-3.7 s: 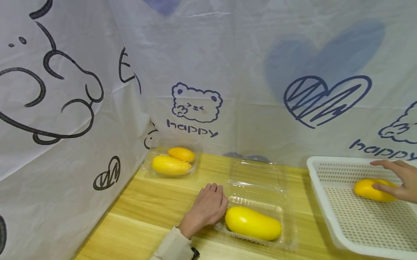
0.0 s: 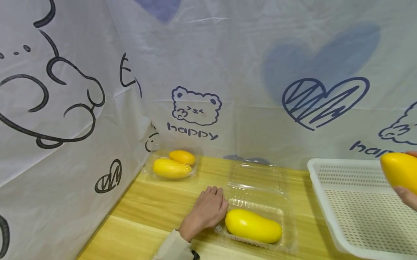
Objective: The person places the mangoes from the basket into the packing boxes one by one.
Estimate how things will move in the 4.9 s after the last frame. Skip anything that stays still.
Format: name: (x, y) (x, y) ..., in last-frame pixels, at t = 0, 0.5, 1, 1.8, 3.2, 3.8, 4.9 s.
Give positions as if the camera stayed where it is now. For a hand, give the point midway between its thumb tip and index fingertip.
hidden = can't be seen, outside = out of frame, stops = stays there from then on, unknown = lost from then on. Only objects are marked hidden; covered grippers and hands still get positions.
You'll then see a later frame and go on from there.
small orange-yellow mango: hidden hidden (382, 176) (327, 180) (270, 193) (266, 203) (263, 209)

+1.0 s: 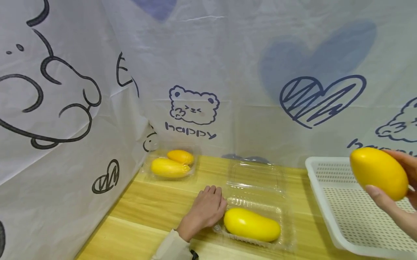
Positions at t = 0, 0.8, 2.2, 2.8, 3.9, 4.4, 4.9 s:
small orange-yellow mango: (379, 173) (325, 178) (269, 192) (264, 201) (261, 207) stops
right hand: (364, 163) (314, 174) (262, 186) (258, 195) (255, 200) (262, 188) (275, 176)

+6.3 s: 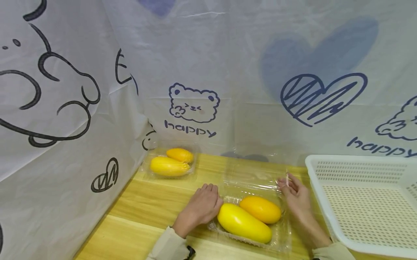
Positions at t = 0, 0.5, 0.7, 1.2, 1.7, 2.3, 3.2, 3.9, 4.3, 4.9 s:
small orange-yellow mango: (261, 209) (260, 209) (260, 208) (260, 201) (258, 188) (258, 178) stops
clear plastic clamshell box: (251, 202) (251, 199) (251, 198) (252, 194) (250, 191) (249, 182) stops
large yellow mango: (244, 223) (244, 222) (244, 221) (245, 213) (245, 200) (245, 190) stops
left hand: (216, 192) (216, 194) (216, 193) (218, 188) (219, 179) (221, 169) (216, 177) (216, 183) stops
right hand: (279, 175) (279, 171) (280, 170) (280, 169) (276, 170) (276, 176) (274, 186) (247, 205) (228, 200) (217, 189)

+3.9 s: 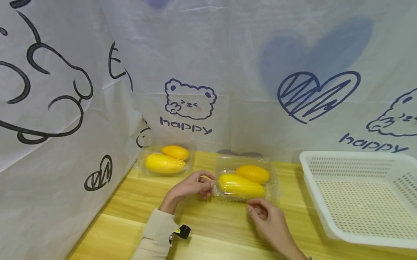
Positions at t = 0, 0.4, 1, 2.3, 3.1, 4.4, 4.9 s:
clear plastic clamshell box: (245, 179) (244, 179) (244, 178) (240, 175) stops
large yellow mango: (241, 186) (241, 186) (241, 186) (236, 180) stops
left hand: (213, 180) (212, 180) (211, 177) (209, 174) (209, 174) (217, 192) (244, 196)
right hand: (244, 201) (225, 197) (213, 186) (213, 187) (250, 169) (268, 173) (266, 175)

